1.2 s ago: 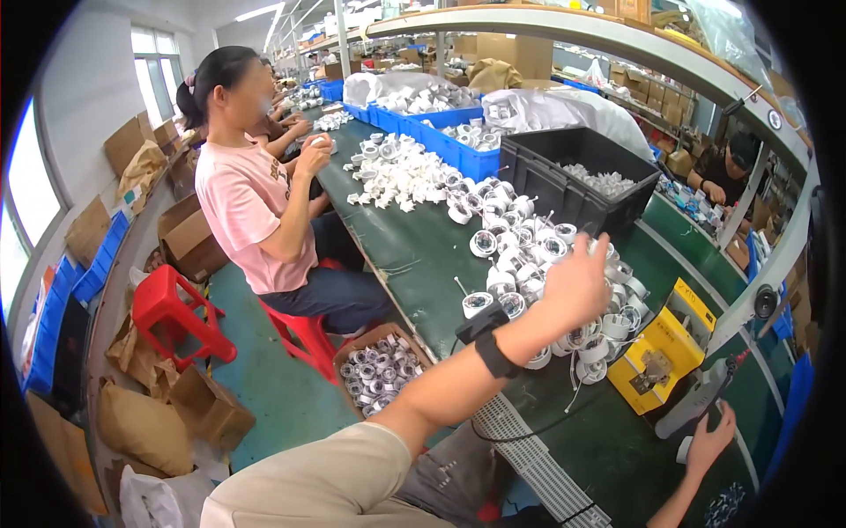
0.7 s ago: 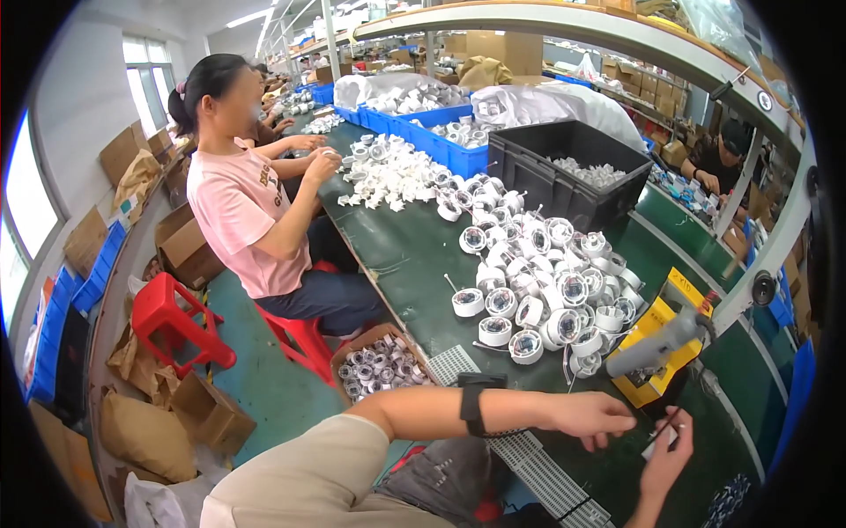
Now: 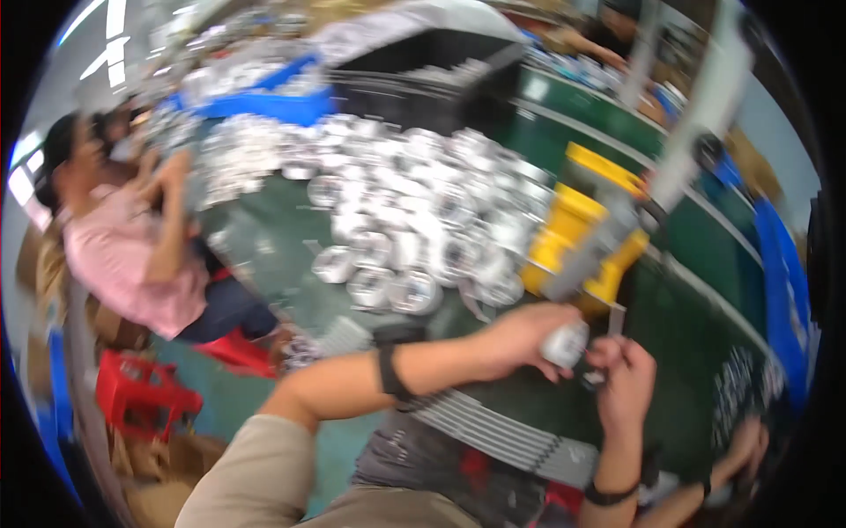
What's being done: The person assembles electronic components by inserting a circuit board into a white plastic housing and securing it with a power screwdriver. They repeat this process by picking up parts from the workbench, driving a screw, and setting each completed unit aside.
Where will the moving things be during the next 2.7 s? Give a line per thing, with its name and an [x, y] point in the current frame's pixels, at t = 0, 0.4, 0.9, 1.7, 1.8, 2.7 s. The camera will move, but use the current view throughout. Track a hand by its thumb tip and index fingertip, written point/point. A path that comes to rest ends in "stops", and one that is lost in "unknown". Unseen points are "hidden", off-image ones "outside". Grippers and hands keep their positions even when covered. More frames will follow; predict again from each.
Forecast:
left hand: [573, 319]/[583, 327] [560, 317]/[575, 330] [557, 324]/[577, 323] [574, 324]/[592, 320] [571, 329]/[591, 324] [575, 353]/[595, 313]
right hand: [607, 342]/[596, 347] [582, 353]/[581, 365] [570, 352]/[573, 358] [607, 354]/[604, 347] [593, 359]/[588, 349] [575, 355]/[584, 333]

